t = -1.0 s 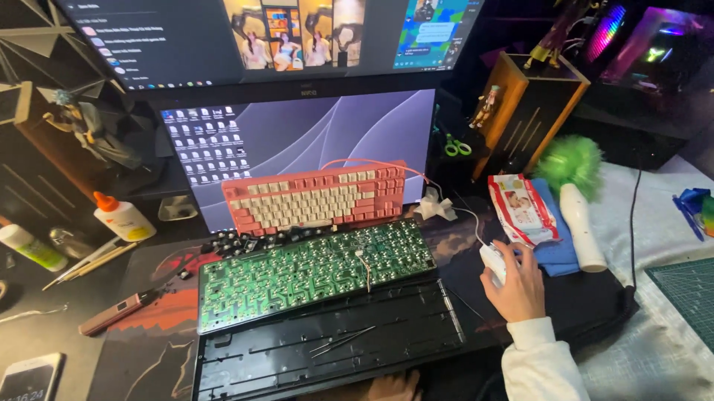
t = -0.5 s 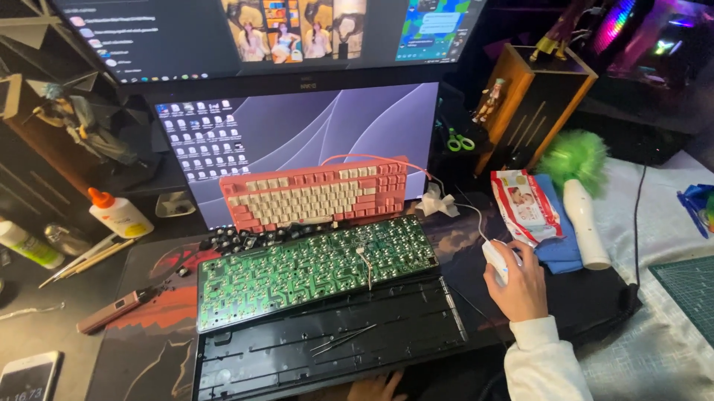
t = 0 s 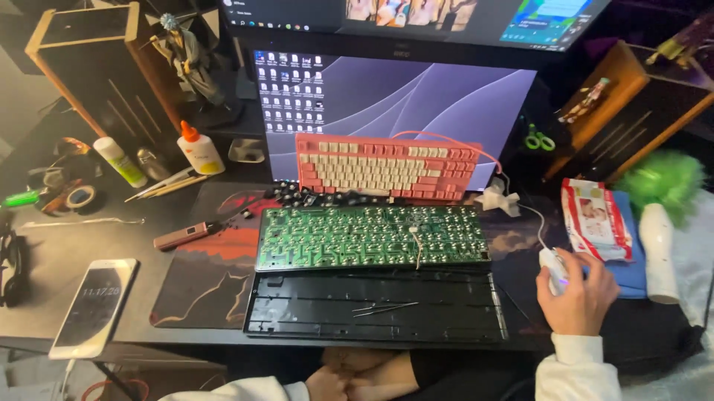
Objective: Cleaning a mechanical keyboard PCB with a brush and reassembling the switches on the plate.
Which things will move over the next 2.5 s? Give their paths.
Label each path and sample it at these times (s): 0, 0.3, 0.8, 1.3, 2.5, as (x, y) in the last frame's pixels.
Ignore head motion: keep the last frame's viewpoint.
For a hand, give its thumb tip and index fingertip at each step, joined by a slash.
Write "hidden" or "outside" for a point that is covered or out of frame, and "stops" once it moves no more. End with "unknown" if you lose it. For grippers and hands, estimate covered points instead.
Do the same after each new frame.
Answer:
left hand: (353, 390)/(350, 386) (337, 381)/(341, 374) (327, 373)/(344, 354) (328, 377)/(340, 361) (338, 371)/(351, 354)
right hand: (550, 269)/(557, 251) (518, 263)/(515, 248) (413, 304)/(406, 291) (393, 307)/(387, 287) (343, 210)/(342, 185)

